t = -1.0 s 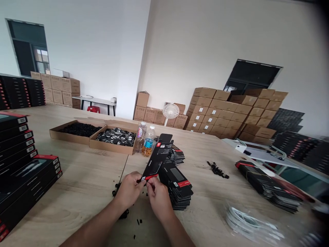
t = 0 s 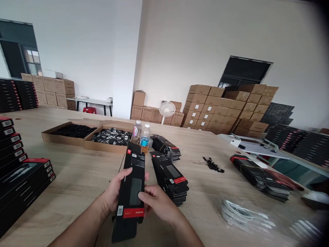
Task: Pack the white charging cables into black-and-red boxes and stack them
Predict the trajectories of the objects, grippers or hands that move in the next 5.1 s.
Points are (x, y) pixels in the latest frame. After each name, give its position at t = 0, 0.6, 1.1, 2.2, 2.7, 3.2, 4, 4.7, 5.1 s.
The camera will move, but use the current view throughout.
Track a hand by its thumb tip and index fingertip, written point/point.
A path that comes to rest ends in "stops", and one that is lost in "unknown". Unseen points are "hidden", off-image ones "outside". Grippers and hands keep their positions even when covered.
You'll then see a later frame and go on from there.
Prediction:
black-and-red cable box: (131, 191) (135, 203) (149, 205) (135, 207) (131, 214) (136, 216) (139, 211) (148, 226) (162, 223)
white cable in clear tray: (247, 213) (247, 213) (247, 213) (247, 213) (247, 213) (247, 213) (247, 213) (249, 218) (259, 223)
left hand: (134, 168)/(146, 173) (146, 182)/(151, 193) (150, 180)/(153, 194) (140, 172)/(141, 167) (144, 180)/(145, 181) (145, 187)/(148, 178) (143, 175)/(143, 174) (124, 219)/(157, 212) (135, 221)/(158, 208)
right hand: (137, 192)/(139, 201) (165, 170)/(163, 170) (156, 176)/(154, 175) (147, 182)/(147, 170) (151, 179)/(150, 176) (151, 181)/(152, 185) (152, 179)/(147, 169) outside/(250, 212) (272, 246)/(252, 205)

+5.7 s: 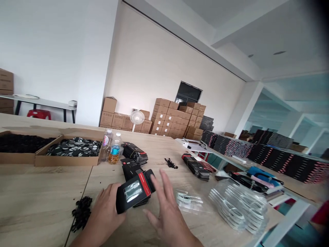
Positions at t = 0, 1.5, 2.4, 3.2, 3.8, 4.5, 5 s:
black-and-red cable box: (135, 191) (137, 217) (140, 217) outside outside stops
black-and-red cable box: (131, 168) (131, 168) (131, 168) (138, 177) (95, 157) stops
white cable in clear tray: (134, 191) (141, 218) (145, 212) hidden hidden hidden hidden
left hand: (118, 208)/(123, 187) (133, 197)/(139, 196) (133, 203)/(139, 186) outside (109, 169)/(116, 173) (93, 179)/(93, 175) (101, 177)/(101, 175)
right hand: (148, 210)/(151, 177) (146, 199)/(144, 198) (150, 199)/(144, 192) (139, 181)/(138, 176) (107, 183)/(99, 181) (98, 197)/(93, 198) (112, 197)/(110, 198)

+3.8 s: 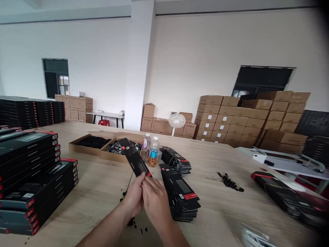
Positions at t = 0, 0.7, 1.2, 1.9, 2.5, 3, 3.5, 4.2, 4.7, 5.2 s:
black-and-red cable box: (135, 159) (134, 158) (135, 158) (154, 167) (150, 168) (141, 180) (148, 196) (151, 199) (155, 188) (148, 197)
left hand: (146, 172)/(153, 178) (134, 179)/(134, 176) (140, 179)/(140, 177) (147, 188)/(150, 192) (150, 193)/(147, 199) unknown
right hand: (145, 186)/(138, 182) (138, 197)/(134, 197) (150, 203)/(149, 203) (152, 191)/(149, 194) (152, 195)/(149, 191) (147, 195)/(150, 204) (153, 194)/(155, 178) (167, 189)/(158, 190) (154, 189)/(151, 183) (151, 191)/(157, 178)

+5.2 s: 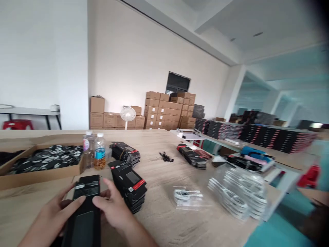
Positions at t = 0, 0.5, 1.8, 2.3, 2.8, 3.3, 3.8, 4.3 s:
black-and-red cable box: (85, 213) (80, 224) (81, 231) (76, 230) (66, 203) hidden hidden hidden
left hand: (88, 195)/(81, 181) (86, 191)/(90, 185) (89, 198)/(95, 188) (84, 193)/(89, 186) (46, 230)/(53, 187) unknown
right hand: (92, 201)/(103, 179) (100, 186)/(97, 192) (103, 186)/(100, 192) (97, 191)/(95, 183) (112, 178)/(108, 170) (129, 182)/(130, 177) unknown

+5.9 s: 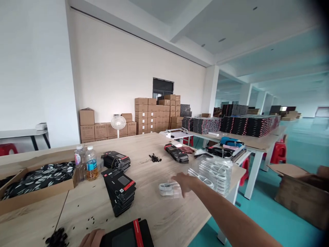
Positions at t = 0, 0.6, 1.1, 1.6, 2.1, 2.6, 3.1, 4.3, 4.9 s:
black-and-red cable box: hidden hidden (118, 214) (121, 206) (119, 210) (119, 214) (121, 217) outside outside
black-and-red cable box: (119, 181) (119, 181) (119, 181) (119, 181) (119, 181) (119, 181) (119, 181) hidden (73, 189)
white cable in clear tray: (170, 187) (170, 179) (118, 214) (120, 208) (119, 211) (119, 216) (120, 218) hidden hidden
right hand: (181, 199)/(172, 180) (182, 190)/(175, 177) (144, 224)/(128, 186) (127, 198)/(129, 181) (133, 198)/(127, 194) (130, 201)/(132, 202) (126, 196)/(126, 199) unknown

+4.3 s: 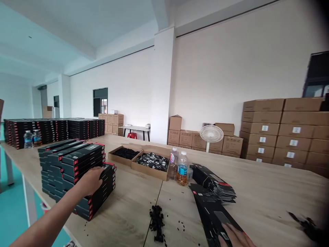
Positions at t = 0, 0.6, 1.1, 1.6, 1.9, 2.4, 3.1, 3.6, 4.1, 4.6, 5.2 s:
black-and-red cable box: hidden (170, 187) (161, 173) (160, 172) (164, 172) (165, 171) (172, 176) (177, 177) (164, 201) (167, 216) (180, 214)
left hand: (100, 177)/(107, 170) (175, 204)/(178, 196) (168, 191)/(169, 190) (166, 199)/(167, 194) (166, 196)/(166, 196) (169, 198)/(170, 197) (176, 202)/(178, 214) (179, 203)/(184, 218) (166, 189)/(178, 197) (179, 207)/(187, 222) (183, 208)/(194, 235)

